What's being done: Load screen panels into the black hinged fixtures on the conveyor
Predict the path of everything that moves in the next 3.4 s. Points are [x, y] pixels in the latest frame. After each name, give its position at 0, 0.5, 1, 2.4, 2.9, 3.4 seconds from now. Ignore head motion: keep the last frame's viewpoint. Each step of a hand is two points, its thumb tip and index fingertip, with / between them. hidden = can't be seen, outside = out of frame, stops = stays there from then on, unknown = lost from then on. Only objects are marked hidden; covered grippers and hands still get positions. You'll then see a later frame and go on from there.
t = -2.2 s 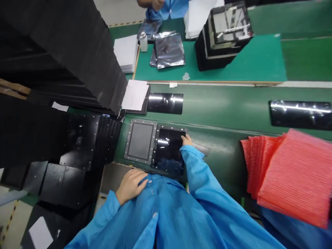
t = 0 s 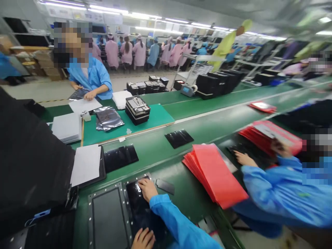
black hinged fixture: [124, 218] [121, 222] [149, 210] hidden hidden hidden
black hinged fixture: outside outside outside [147, 211] [141, 204] [142, 211]
small flat gray pry tool: [165, 186] [165, 186] [165, 186] [165, 188] [169, 188] [172, 189]
left hand: [149, 246]/[154, 242] [100, 216]/[91, 212] outside/[151, 238] [151, 215]/[140, 203] [167, 221]/[147, 202] [143, 244]/[126, 210]
right hand: [140, 188]/[135, 184] outside/[147, 236] [151, 202]/[147, 201] [163, 198]/[163, 186] [165, 203]/[159, 195] [159, 230]/[152, 207]

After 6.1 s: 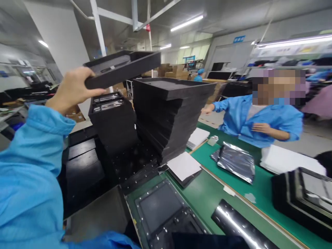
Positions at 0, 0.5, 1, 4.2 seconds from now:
black hinged fixture: [169, 214] [169, 214] [169, 214] [176, 224]
glossy black screen panel: hidden hidden outside [191, 248]
black foam tray: [123, 68] [181, 85] hidden hidden

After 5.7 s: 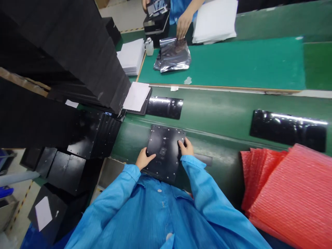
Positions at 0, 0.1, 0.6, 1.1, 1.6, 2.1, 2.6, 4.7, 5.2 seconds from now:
black hinged fixture: [85, 133] [85, 133] [85, 133] [85, 133] [106, 144] [162, 151] [151, 146] stops
small flat gray pry tool: [204, 160] [204, 160] [204, 160] [204, 160] [204, 160] [204, 160] [186, 155] hidden hidden
left hand: [154, 155]/[149, 148] [152, 151]/[147, 146] [143, 171]/[145, 164] [110, 141]/[110, 136] [89, 142]/[93, 138] [151, 141]/[150, 140] [179, 168]/[172, 149] outside unknown
right hand: [178, 141]/[181, 136] [177, 142]/[181, 136] [178, 133]/[180, 131] [171, 132]/[173, 128] [114, 138]/[120, 131] [180, 155]/[183, 148] [185, 160]/[186, 151] unknown

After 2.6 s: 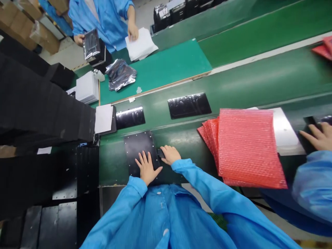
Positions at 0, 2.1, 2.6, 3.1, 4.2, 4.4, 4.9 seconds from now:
small flat gray pry tool: [161, 154] hidden hidden [178, 152] stops
left hand: [160, 167]/[148, 153] outside unknown

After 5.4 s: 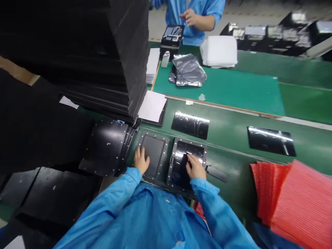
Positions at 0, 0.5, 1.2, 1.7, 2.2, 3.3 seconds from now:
black hinged fixture: [169, 161] [180, 170] [190, 169] [189, 170] [192, 165] hidden
black hinged fixture: [104, 147] [104, 147] [104, 147] [104, 147] [104, 147] [195, 169]
small flat gray pry tool: [217, 174] [217, 174] [217, 174] [217, 174] [217, 174] [207, 166]
left hand: [155, 161]/[153, 153] [167, 167]/[168, 163] [170, 190]/[165, 174] [167, 186]/[167, 184] [101, 145]/[93, 139] [205, 176]/[198, 163]
right hand: [187, 162]/[184, 154] [181, 167]/[180, 163] [206, 155]/[206, 148] [201, 143]/[198, 146] [156, 153]/[155, 147] [222, 174]/[226, 164]

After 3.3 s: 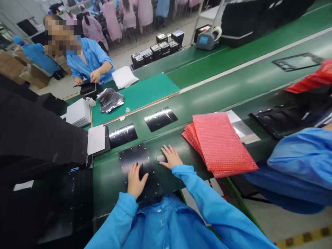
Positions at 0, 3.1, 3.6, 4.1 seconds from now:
black hinged fixture: [139, 172] [62, 212] stops
left hand: [144, 172]/[140, 165] outside outside [82, 213]/[87, 206]

